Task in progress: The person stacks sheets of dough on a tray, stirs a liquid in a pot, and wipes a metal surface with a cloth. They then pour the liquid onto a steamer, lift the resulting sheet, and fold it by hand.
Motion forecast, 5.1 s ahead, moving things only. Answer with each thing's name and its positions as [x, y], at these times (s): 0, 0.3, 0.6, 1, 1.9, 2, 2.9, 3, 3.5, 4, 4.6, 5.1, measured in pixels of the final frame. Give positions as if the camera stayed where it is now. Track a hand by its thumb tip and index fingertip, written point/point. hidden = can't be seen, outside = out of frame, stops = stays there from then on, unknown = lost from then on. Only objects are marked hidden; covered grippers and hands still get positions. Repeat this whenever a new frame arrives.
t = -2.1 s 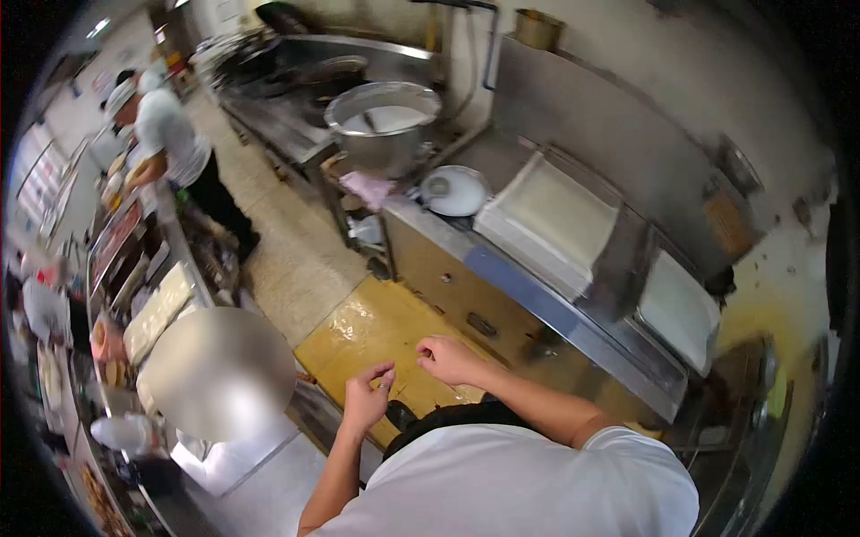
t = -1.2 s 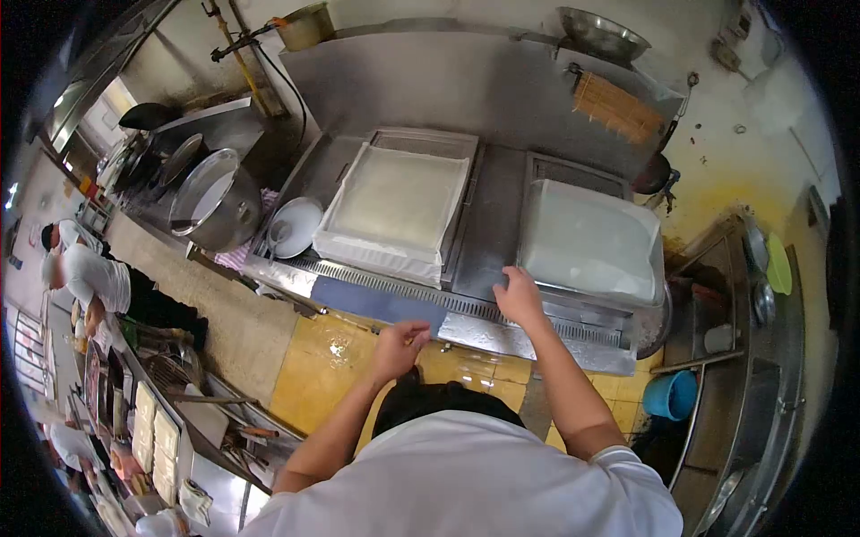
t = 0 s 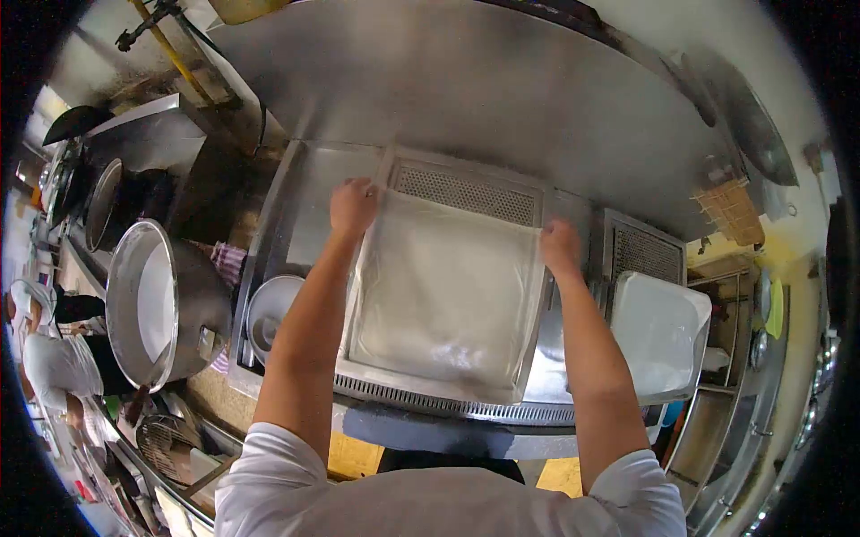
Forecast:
white steaming cloth with rice sheet: [443, 293] [446, 294] [444, 305] [451, 446] outside outside outside outside outside outside outside outside
left hand: [373, 188]/[368, 181] [373, 187]/[373, 185] [337, 209]/[333, 207] [231, 484]/[230, 483] unknown
right hand: [544, 230]/[547, 227] [551, 233]/[552, 233] [577, 255]/[579, 255] [625, 432]/[632, 434] unknown

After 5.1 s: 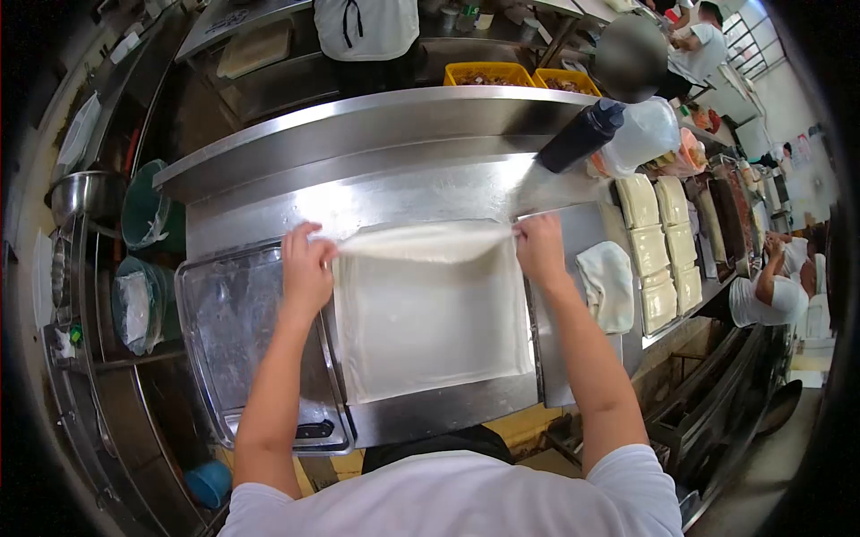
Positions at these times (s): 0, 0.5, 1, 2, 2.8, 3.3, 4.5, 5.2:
white steaming cloth with rice sheet: [433, 306] [430, 306] [441, 352] [453, 369] [453, 369] hidden hidden hidden
left hand: [328, 254]/[329, 252] [341, 300]/[342, 298] [383, 426]/[380, 408] [452, 522]/[463, 514] outside outside outside outside
right hand: [522, 233]/[517, 231] [520, 273]/[518, 271] [521, 399]/[517, 390] [464, 523]/[470, 512] outside outside outside outside

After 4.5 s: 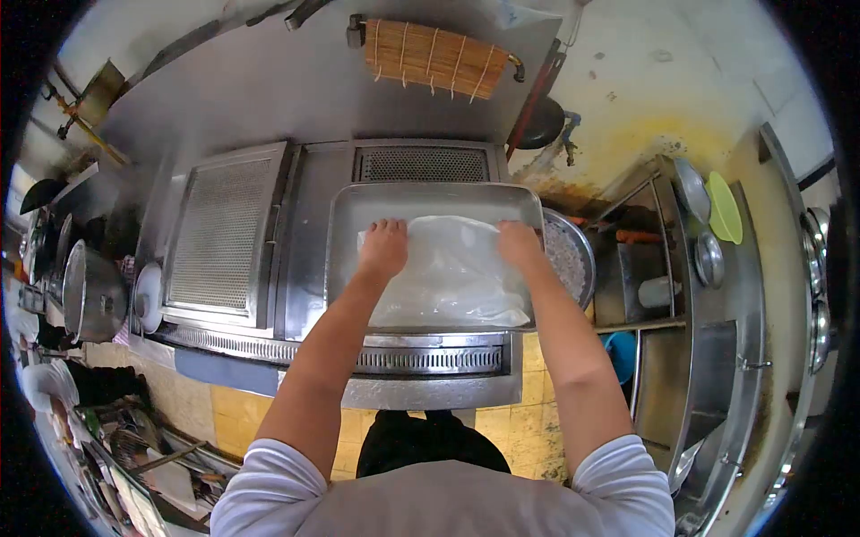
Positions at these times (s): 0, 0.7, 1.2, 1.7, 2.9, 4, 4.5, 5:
wet white steaming cloth: [447, 271] [454, 276] [425, 301] [90, 321] [63, 333] [192, 260] [193, 246] [185, 246]
left hand: [397, 238]/[399, 226] [333, 221]/[333, 219] [164, 187]/[180, 187] unknown
right hand: [504, 239]/[502, 234] [581, 223]/[579, 219] [688, 158]/[680, 129] unknown

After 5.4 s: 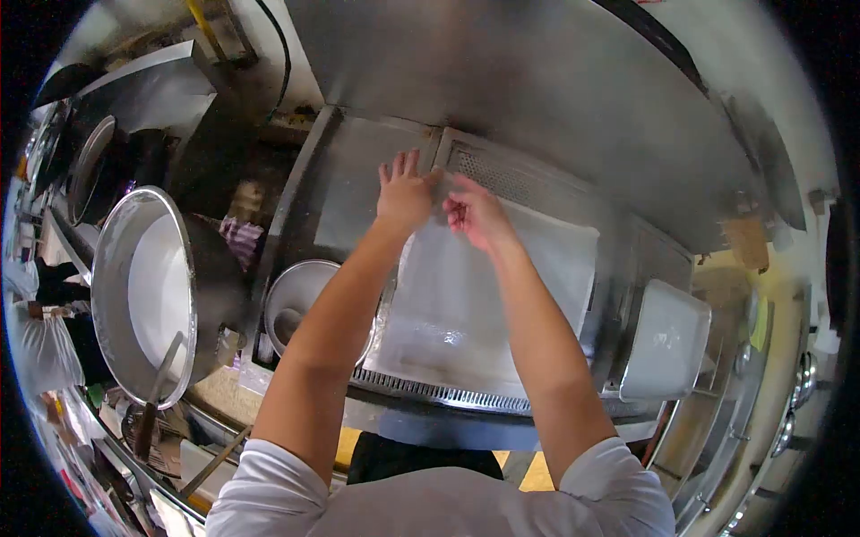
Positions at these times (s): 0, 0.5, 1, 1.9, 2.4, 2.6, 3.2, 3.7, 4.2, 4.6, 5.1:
wet white steaming cloth: [477, 295] [490, 288] [496, 295] [485, 284] [483, 285] [494, 298] stops
left hand: [428, 192]/[438, 171] [422, 190]/[438, 167] [409, 369]/[413, 354] [497, 413]/[499, 401] [460, 421]/[461, 411] [450, 424]/[453, 412] [379, 413]/[378, 399] [422, 429]/[423, 413] [525, 438]/[528, 422] [509, 422]/[512, 412] [319, 452]/[306, 435]
right hand: [452, 193]/[452, 177] [398, 371]/[396, 361] [447, 367]/[440, 360] [588, 231]/[596, 222] [582, 248]/[598, 228] [566, 339]/[589, 308] [425, 348]/[429, 358] [543, 377]/[545, 374] [625, 361]/[624, 360] [540, 426]/[535, 426] [311, 447]/[313, 433]

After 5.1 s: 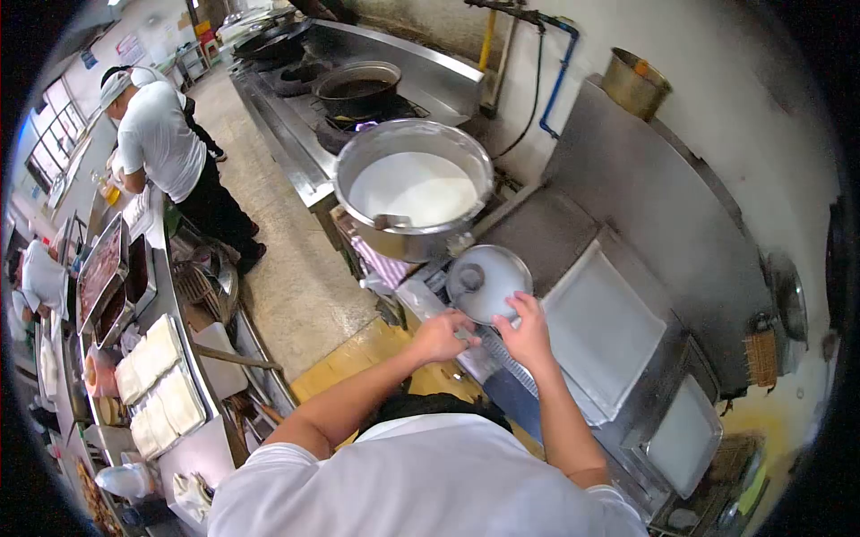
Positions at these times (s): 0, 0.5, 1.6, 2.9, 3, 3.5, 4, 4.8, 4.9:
long ladle with wooden handle: [390, 222] [390, 222] [436, 217] [415, 222] [414, 217] [446, 212] [449, 210] stops
left hand: [474, 342]/[468, 328] [359, 270]/[359, 260] [290, 315]/[397, 295] [371, 222]/[368, 215] stops
right hand: [502, 314]/[507, 308] [376, 239]/[377, 188] [453, 223]/[460, 216] [408, 229]/[417, 229] [406, 236]/[414, 227] [447, 211]/[461, 213] [443, 234]/[450, 237] [454, 229]/[460, 226] [454, 218]/[464, 223]

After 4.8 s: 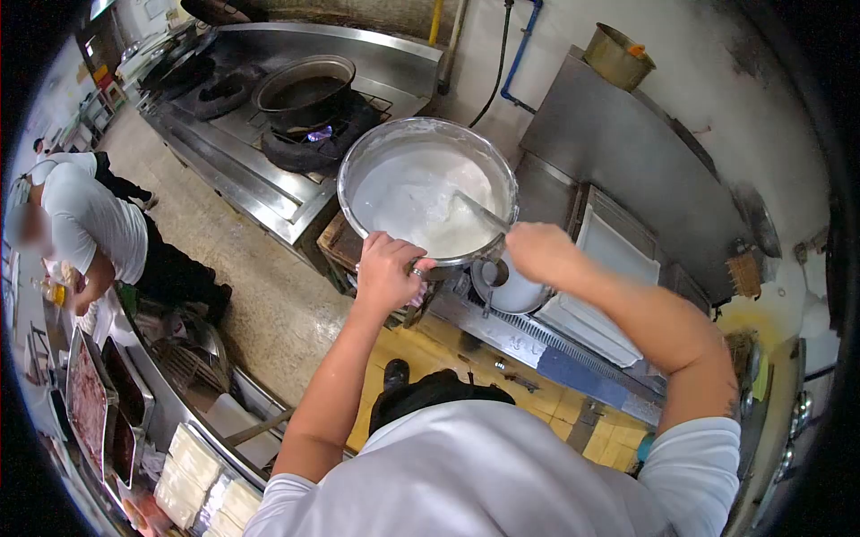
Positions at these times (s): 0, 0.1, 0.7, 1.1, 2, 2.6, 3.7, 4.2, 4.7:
long ladle with wooden handle: [490, 219] [501, 222] [483, 240] [500, 233] [552, 241] [442, 128] [313, 160] [325, 190] [338, 205]
small metal measuring scoop: [493, 274] [493, 274] [493, 274] hidden hidden [495, 272] [445, 162] [424, 169] [429, 181]
left hand: [432, 262]/[421, 255] [432, 263]/[421, 257] [435, 261]/[424, 257] [435, 262]/[427, 255] [569, 248]/[575, 245] [448, 118]/[449, 111] [317, 147]/[315, 131] [343, 184]/[345, 168] [356, 195]/[344, 176]
right hand: [520, 249]/[520, 243] [539, 246]/[546, 248] [501, 254]/[516, 270] [534, 274]/[526, 283] [584, 272]/[562, 267] [483, 288]/[490, 297] [470, 172]/[469, 173] [438, 189]/[439, 189] [447, 198]/[454, 204]

